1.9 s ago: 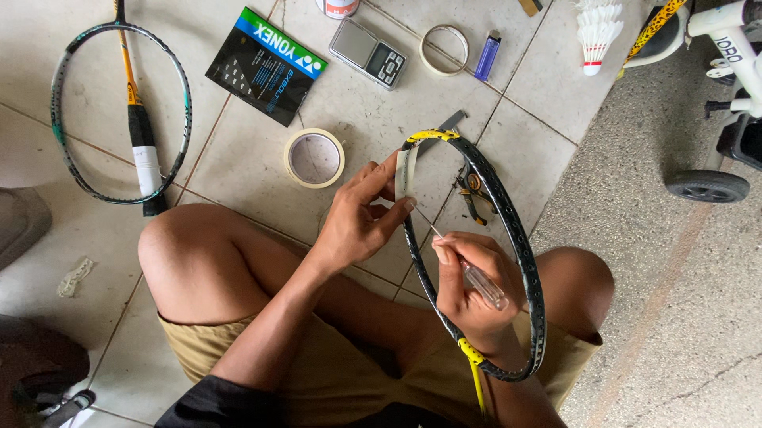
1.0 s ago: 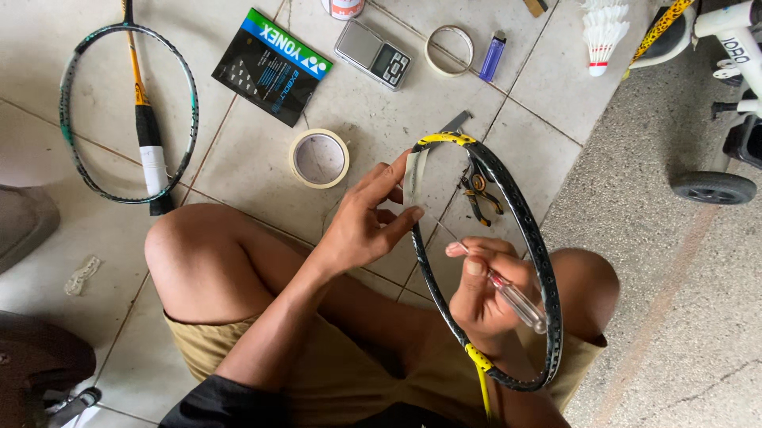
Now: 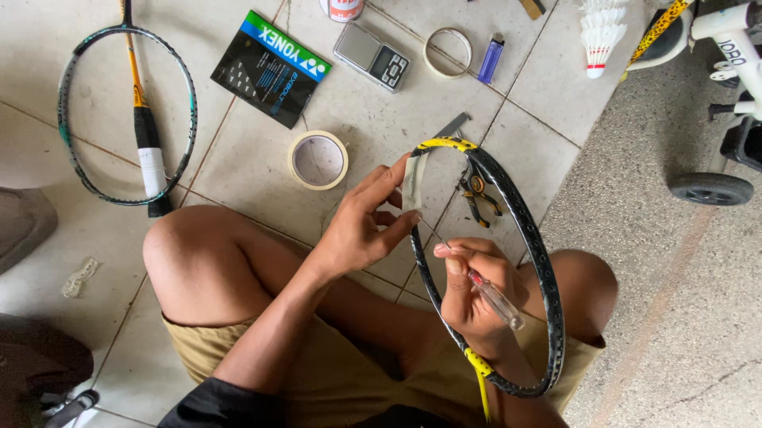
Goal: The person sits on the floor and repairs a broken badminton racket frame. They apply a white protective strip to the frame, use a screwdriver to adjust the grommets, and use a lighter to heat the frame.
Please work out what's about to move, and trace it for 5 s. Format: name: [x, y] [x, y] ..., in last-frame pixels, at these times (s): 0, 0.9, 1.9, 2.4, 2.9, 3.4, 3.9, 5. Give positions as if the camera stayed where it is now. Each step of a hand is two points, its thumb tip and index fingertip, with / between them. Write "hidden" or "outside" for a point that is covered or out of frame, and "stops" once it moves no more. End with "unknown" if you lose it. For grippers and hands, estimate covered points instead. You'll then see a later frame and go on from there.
black and yellow badminton racket: [479, 364] [479, 363] [476, 352] [483, 359] [489, 376] [503, 408] [497, 399] [488, 391]
white protective strip: [413, 182] [413, 183] [413, 174] [418, 183] [462, 234] [444, 281] stops
small clear-handled screwdriver: [473, 275] [473, 270] [453, 199] [446, 174] stops
left hand: [411, 217]/[407, 151] [411, 218]/[407, 152] [413, 216]/[404, 148] [413, 222]/[408, 150] [418, 231]/[412, 158] [432, 244]/[434, 233] [441, 259]/[437, 251] [439, 254]/[435, 258]
right hand: [452, 256]/[453, 254] [452, 251]/[452, 250] [425, 193]/[425, 197] [426, 211]/[426, 209] [473, 271]/[473, 276] [459, 301]/[453, 303] [459, 300]/[460, 307] [442, 293]/[454, 305]

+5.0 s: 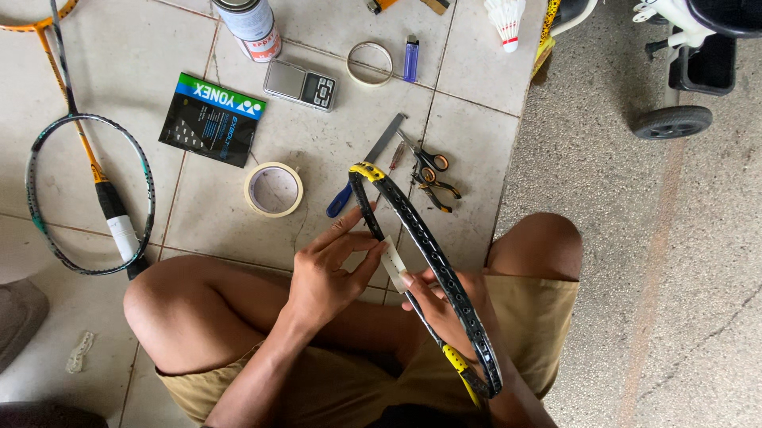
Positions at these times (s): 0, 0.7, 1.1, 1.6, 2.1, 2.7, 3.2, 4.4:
black and yellow badminton racket: [455, 359] [450, 358] [467, 350] [482, 305] [494, 304] [487, 308] [482, 308] [471, 319]
white protective strip: [394, 264] [387, 262] [400, 257] [397, 232] [407, 290] [398, 309] [390, 317] hidden
left hand: [380, 245]/[376, 249] [376, 242]/[367, 210] [382, 239]/[365, 212] [383, 236]/[352, 235] [387, 305]/[386, 288] [371, 323]/[376, 311] [381, 335]/[362, 317] [381, 353]/[382, 323]
right hand: [400, 280]/[415, 290] [388, 270]/[392, 279] [408, 271]/[410, 275] [423, 236]/[435, 236] [437, 279]/[438, 287] [409, 313]/[425, 304] [411, 330]/[424, 318] [400, 351]/[381, 336]

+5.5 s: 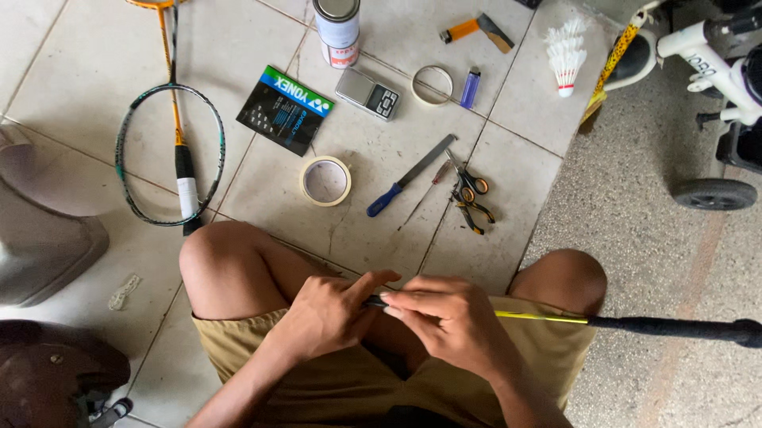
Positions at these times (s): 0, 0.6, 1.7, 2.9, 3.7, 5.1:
black and yellow badminton racket: [476, 311] [478, 306] [490, 173] [482, 174] [460, 156] [456, 184]
orange lighter: [460, 30] [460, 30] [460, 30] [460, 30] [460, 30] [495, 190]
left hand: [377, 308]/[391, 275] [375, 267]/[384, 248] [326, 130]/[332, 122] [321, 129]/[332, 113] [328, 110]/[341, 99] [319, 130]/[334, 128]
right hand: [388, 307]/[380, 300] [476, 324]/[483, 307] [497, 184]/[497, 179] [488, 186]/[488, 178] [473, 54]/[480, 23] [480, 181]/[475, 165]

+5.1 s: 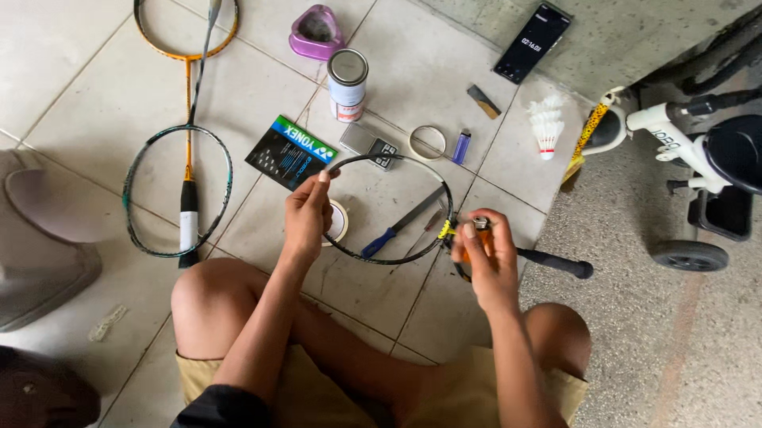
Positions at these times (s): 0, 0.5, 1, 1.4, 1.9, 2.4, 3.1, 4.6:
black and yellow badminton racket: [446, 229] [453, 227] [450, 225] [434, 225] [425, 227] [426, 225] [520, 280] [520, 312]
orange lighter: [482, 238] [445, 249] [440, 242] [433, 240] [433, 239] [435, 241] [437, 249] [431, 241]
left hand: [324, 174]/[337, 172] [328, 180]/[343, 191] [328, 179]/[342, 193] [313, 193]/[314, 186] [303, 207]/[304, 197] [305, 199]/[304, 191] [356, 193]/[371, 201] [393, 229]/[402, 242]
right hand: [468, 228]/[464, 213] [455, 235]/[432, 252] [455, 221]/[434, 243] [447, 225]/[422, 221] [461, 227]/[421, 219] [449, 230]/[423, 224] [439, 227]/[422, 248] [443, 223]/[417, 241]

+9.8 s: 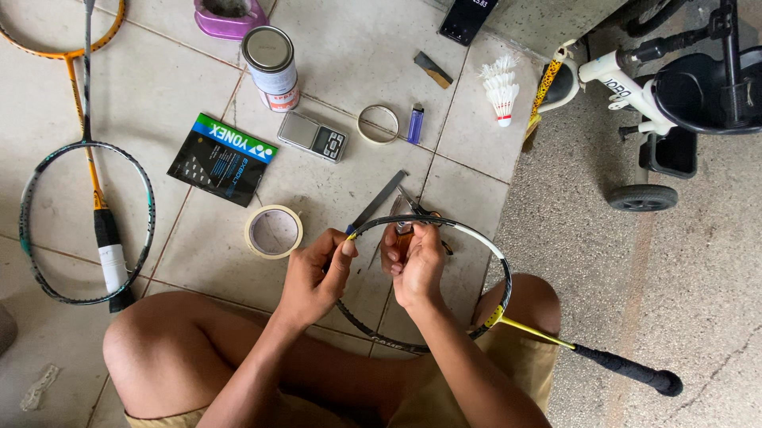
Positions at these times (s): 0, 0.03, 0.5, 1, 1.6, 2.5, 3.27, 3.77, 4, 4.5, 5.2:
orange lighter: [404, 243] [404, 243] [402, 243] [401, 243] [394, 244] [385, 245] stops
right hand: [415, 223]/[389, 241] [415, 223]/[389, 241] [414, 222]/[388, 242] [411, 223]/[384, 241] [405, 222]/[378, 242] [395, 221]/[369, 242] stops

